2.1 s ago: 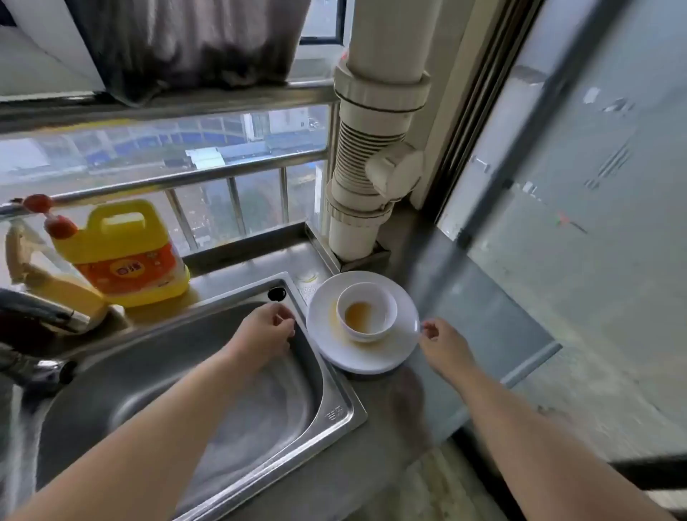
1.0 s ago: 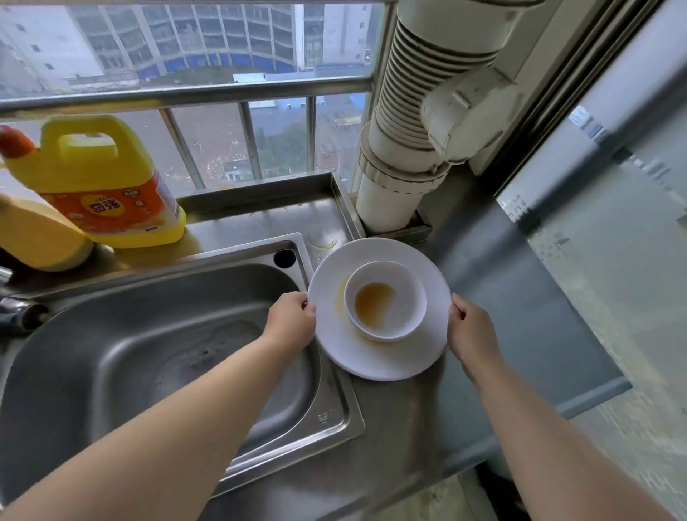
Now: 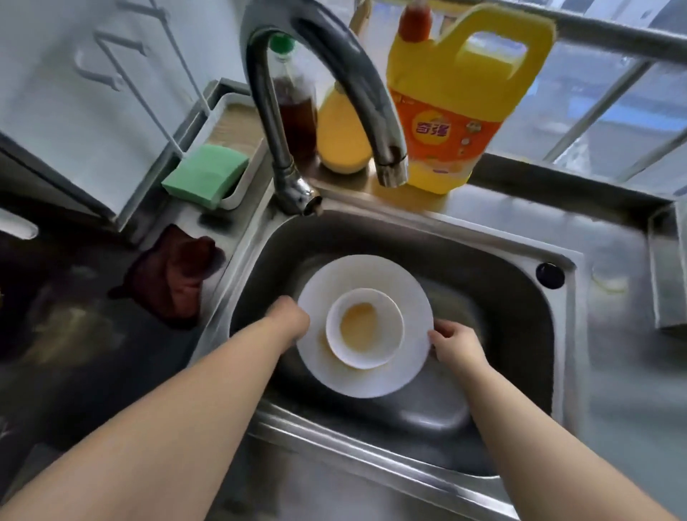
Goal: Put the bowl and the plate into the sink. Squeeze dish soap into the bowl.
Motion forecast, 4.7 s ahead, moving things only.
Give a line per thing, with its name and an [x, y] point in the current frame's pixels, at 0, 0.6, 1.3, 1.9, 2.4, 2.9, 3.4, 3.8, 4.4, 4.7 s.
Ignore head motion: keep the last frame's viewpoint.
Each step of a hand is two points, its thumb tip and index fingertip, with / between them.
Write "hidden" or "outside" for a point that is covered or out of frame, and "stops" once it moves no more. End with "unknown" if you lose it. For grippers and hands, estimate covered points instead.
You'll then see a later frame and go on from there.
white plate: [365, 325] [341, 327] stops
small white bowl: [365, 328] [339, 329] stops
yellow dish soap jug: [453, 105] [453, 105] [453, 105] [440, 110] [522, 235] [458, 363] [427, 399] [435, 400] [439, 394] [434, 393]
left hand: [300, 321]/[297, 317] [295, 311]/[292, 313] [297, 312]/[301, 302] [334, 229]/[345, 224] [328, 287]/[339, 287] [342, 342]/[349, 342] [390, 331]/[395, 357] [383, 335]/[393, 375] [394, 337]/[400, 361] [383, 327]/[396, 365]
right hand: [427, 330]/[423, 322] [397, 341]/[394, 334] [392, 303]/[401, 290] [488, 45]/outside [592, 175]/[600, 164] [468, 329]/[476, 309] [419, 372]/[433, 368] [425, 389]/[438, 381] [435, 387]/[444, 380] [422, 376]/[435, 373]

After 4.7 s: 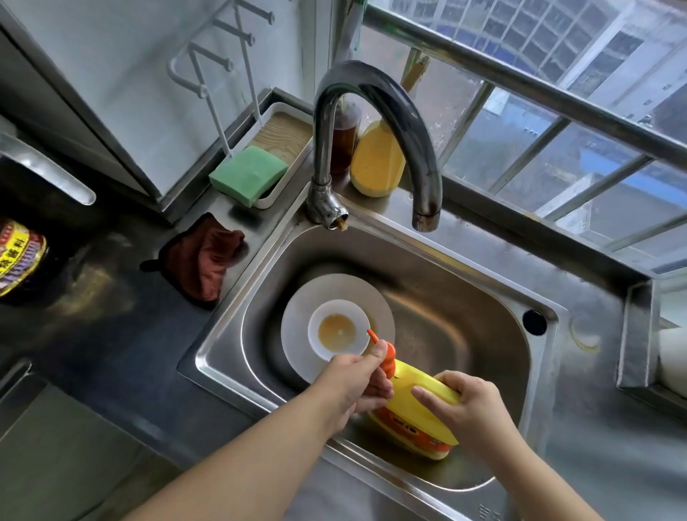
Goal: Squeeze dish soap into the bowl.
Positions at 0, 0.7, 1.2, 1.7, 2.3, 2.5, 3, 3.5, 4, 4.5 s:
yellow dish soap jug: [416, 408] [415, 408] [430, 399] [438, 398] [473, 358] [526, 270] [477, 177] [478, 182] [478, 182] [470, 187]
left hand: [383, 341]/[388, 377] [372, 341]/[378, 381] [409, 324]/[412, 370] [416, 330]/[424, 366] [389, 321]/[380, 335] [357, 291]/[359, 297] [332, 260]/[333, 267] [330, 269]/[332, 279] [275, 308]/[278, 313] [294, 251]/[298, 256]
right hand: [411, 391]/[422, 390] [402, 388]/[416, 380] [431, 374]/[440, 377] [445, 378]/[447, 378] [485, 353]/[492, 341] [566, 253]/[568, 242] [508, 134]/[518, 126] [557, 117]/[582, 99] [388, 325]/[392, 319] [536, 141]/[558, 122]

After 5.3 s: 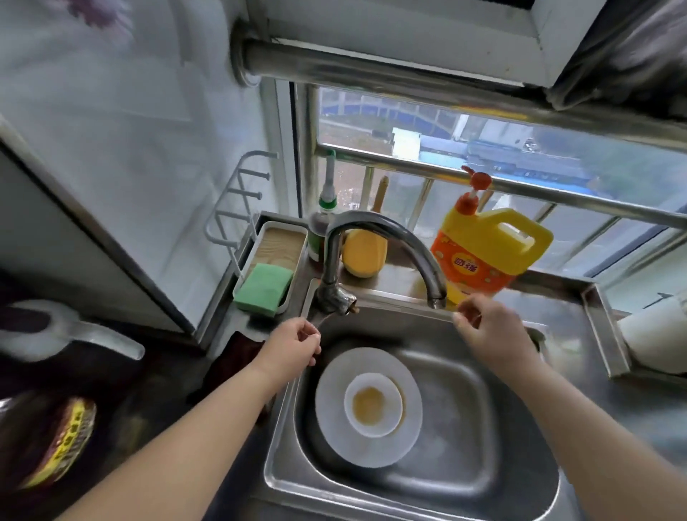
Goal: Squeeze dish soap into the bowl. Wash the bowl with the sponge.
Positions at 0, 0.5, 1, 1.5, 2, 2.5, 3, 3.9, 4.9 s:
small white bowl: [372, 405] [372, 405] [372, 405] [372, 405] [369, 405] [371, 410] [371, 408] [374, 400] [369, 421]
green sponge: [263, 289] [263, 289] [264, 295] [390, 392] [448, 422] [451, 432] [456, 447] [466, 447] [410, 397]
left hand: [314, 336]/[318, 340] [241, 346]/[246, 350] [225, 357]/[232, 358] [373, 405]/[373, 397] [353, 400]/[342, 397] [343, 397]/[342, 394] [345, 403]/[350, 387] [349, 403]/[352, 379] [344, 411]/[350, 396]
right hand: [452, 315]/[456, 312] [276, 300]/[296, 302] [272, 306]/[288, 295] [398, 382]/[372, 386] [439, 416]/[448, 412] [441, 428]/[451, 421] [447, 445]/[456, 438] [457, 445]/[466, 439] [388, 418]/[397, 411]

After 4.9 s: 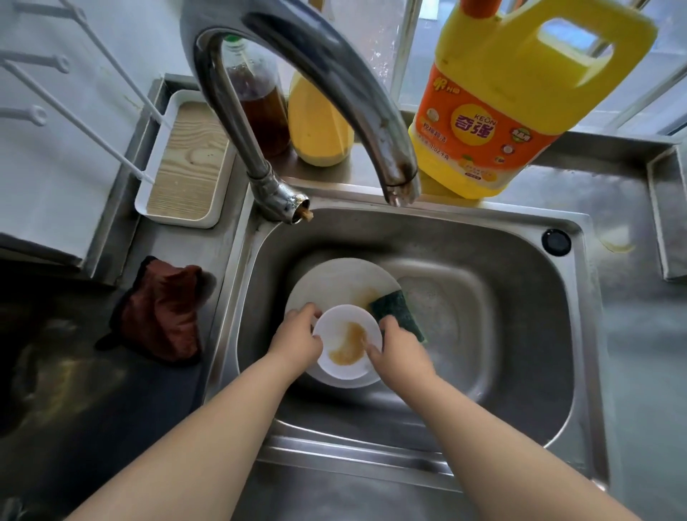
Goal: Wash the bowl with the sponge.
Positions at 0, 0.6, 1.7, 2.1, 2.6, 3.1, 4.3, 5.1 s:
small white bowl: [347, 342] [352, 341] [358, 309] [419, 292] [441, 311] [434, 312] [457, 297] [458, 288]
green sponge: [395, 315] [391, 305] [426, 323] [479, 340] [454, 340] [431, 323] [469, 346] [471, 339]
left hand: [315, 334]/[323, 317] [322, 333]/[333, 314] [356, 317]/[346, 269] [426, 322]/[415, 256] [445, 322]/[431, 269] [423, 305]/[416, 266] [461, 304]/[438, 286] [461, 292]/[455, 280]
right hand: [368, 340]/[380, 330] [383, 329]/[378, 323] [421, 339]/[442, 297] [471, 363]/[487, 311] [444, 361]/[452, 303] [437, 360]/[408, 323] [462, 331]/[434, 298] [461, 324]/[436, 291]

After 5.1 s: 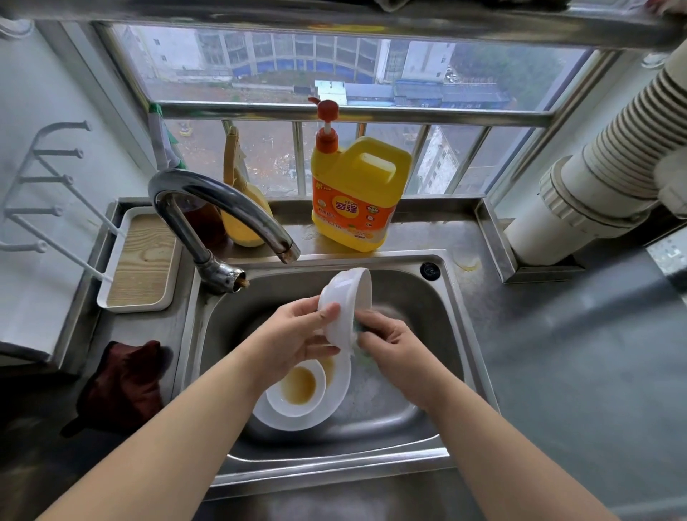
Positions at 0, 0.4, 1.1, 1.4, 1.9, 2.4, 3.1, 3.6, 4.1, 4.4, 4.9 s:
small white bowl: [346, 308] [345, 315] [344, 319] [340, 311] [342, 315] [338, 316] [335, 314] [332, 318] [331, 322] [327, 316] [327, 315]
green sponge: [363, 342] [372, 341] [371, 344] [361, 346] [370, 337] [368, 337] [366, 336] [357, 348] [351, 349] [351, 352] [357, 344]
left hand: [344, 310]/[349, 306] [351, 324]/[331, 289] [351, 339]/[339, 280] [345, 312]/[346, 282] [353, 331]/[340, 280] [349, 324]/[331, 271] [353, 339]/[338, 275] [344, 319]/[336, 276] [340, 305]/[345, 302] [346, 324]/[336, 279] [348, 324]/[332, 268]
right hand: [355, 334]/[334, 315] [366, 321]/[338, 308] [365, 323]/[336, 314] [347, 340]/[324, 322] [358, 315]/[336, 311] [356, 315]/[333, 303] [353, 312]/[331, 301] [343, 326]/[326, 305] [336, 350]/[320, 323] [339, 328]/[322, 312] [344, 316]/[326, 302]

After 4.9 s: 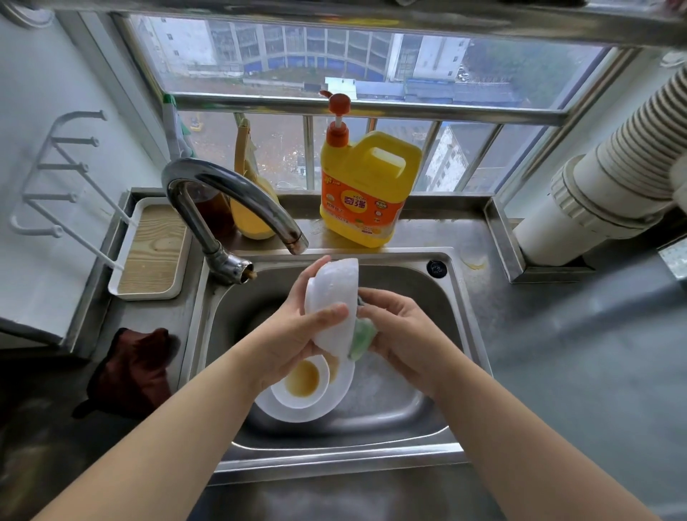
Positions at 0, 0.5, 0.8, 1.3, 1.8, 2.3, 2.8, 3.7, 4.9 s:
small white bowl: [333, 307] [331, 311] [330, 301] [328, 306] [316, 312] [315, 316] [328, 330] [337, 333] [339, 313]
green sponge: [362, 336] [353, 345] [353, 337] [349, 338] [369, 328] [343, 385] [381, 365] [367, 297] [389, 298]
left hand: [354, 315]/[339, 261] [341, 292]/[344, 286] [340, 287]/[346, 280] [335, 286]/[349, 297] [324, 288]/[324, 287] [316, 291]/[327, 311] [327, 327]/[328, 310] [330, 320]/[341, 324] [315, 314]/[315, 312]
right hand: [350, 308]/[332, 294] [342, 324]/[327, 302] [332, 340]/[311, 317] [336, 326]/[318, 303] [381, 336]/[359, 312] [360, 378]/[309, 338] [395, 352]/[343, 344] [364, 305]/[369, 272] [387, 293]/[379, 269]

